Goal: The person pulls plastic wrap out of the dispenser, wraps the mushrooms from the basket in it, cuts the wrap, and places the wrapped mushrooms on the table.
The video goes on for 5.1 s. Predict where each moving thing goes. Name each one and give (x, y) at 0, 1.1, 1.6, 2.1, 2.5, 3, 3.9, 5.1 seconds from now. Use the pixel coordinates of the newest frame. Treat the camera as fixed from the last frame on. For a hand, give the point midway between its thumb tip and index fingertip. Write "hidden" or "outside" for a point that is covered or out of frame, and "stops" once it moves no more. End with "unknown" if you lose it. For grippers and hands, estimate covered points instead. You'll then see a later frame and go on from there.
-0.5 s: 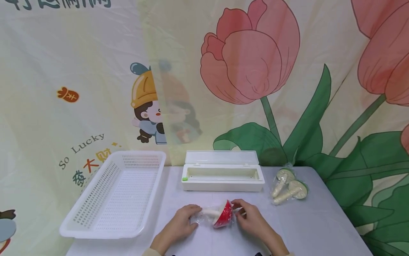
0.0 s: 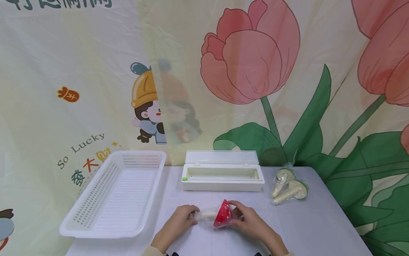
plastic-wrapped red-capped mushroom: (218, 215) (217, 205) (232, 207) (262, 212) (284, 214) (301, 219) (307, 204) (307, 198)
left hand: (197, 219) (195, 215) (211, 219) (240, 226) (260, 226) (279, 234) (286, 225) (288, 219)
right hand: (226, 214) (227, 208) (245, 209) (274, 212) (298, 214) (317, 217) (321, 206) (321, 202)

